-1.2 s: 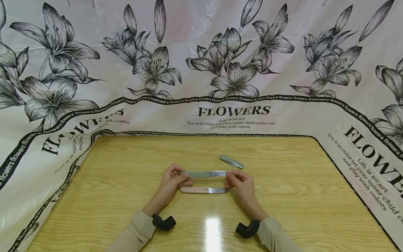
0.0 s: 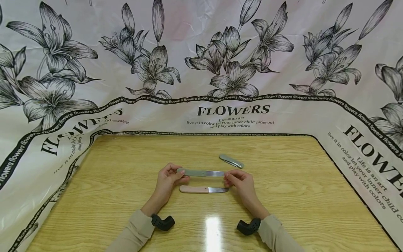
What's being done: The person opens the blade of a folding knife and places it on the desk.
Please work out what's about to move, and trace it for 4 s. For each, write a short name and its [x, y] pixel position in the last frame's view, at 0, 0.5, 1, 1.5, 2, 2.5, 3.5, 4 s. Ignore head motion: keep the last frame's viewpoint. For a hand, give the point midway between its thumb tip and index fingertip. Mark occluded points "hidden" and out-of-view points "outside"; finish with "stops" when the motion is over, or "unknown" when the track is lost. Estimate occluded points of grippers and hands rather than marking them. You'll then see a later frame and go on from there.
left hand: [187, 169] [189, 172] [190, 175] [191, 175] [191, 174] [191, 172] [209, 154] [222, 153]
right hand: [228, 173] [228, 176] [230, 178] [230, 178] [230, 178] [230, 174] [235, 160] [235, 162]

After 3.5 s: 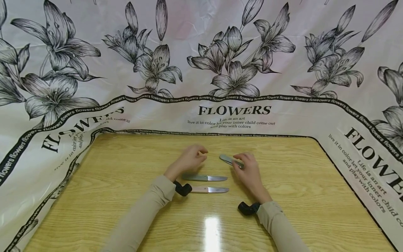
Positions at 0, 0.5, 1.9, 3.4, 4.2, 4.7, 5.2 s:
green folding knife: [231, 160] [231, 161] [230, 163] [216, 164] [207, 171] [202, 177] [205, 184]
left hand: [210, 154] [223, 153] [226, 156] [217, 151] [208, 164] [206, 167] [208, 175]
right hand: [235, 159] [235, 162] [233, 163] [221, 167] [210, 179] [209, 181] [212, 183]

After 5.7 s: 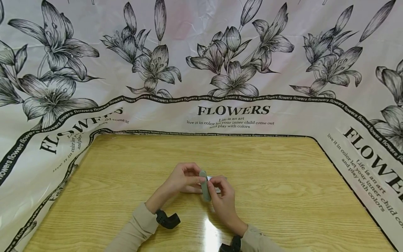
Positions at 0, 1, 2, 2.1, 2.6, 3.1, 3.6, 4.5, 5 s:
green folding knife: [205, 186] [206, 190] [206, 190] [206, 190] [203, 186] [200, 179] [201, 173] [203, 167] [204, 166]
left hand: [208, 178] [209, 180] [208, 179] [208, 178] [203, 170] [196, 162] [191, 158] [187, 159] [187, 161]
right hand: [211, 182] [213, 182] [216, 179] [216, 179] [222, 176] [225, 175] stops

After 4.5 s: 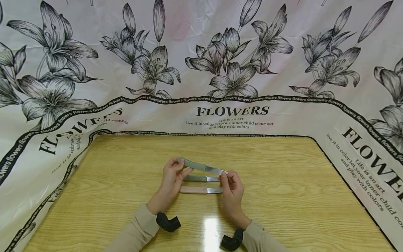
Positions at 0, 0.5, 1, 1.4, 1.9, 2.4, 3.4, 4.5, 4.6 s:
right hand: [226, 176] [226, 173] [227, 168] [227, 162] [227, 161] [229, 161] [228, 162] stops

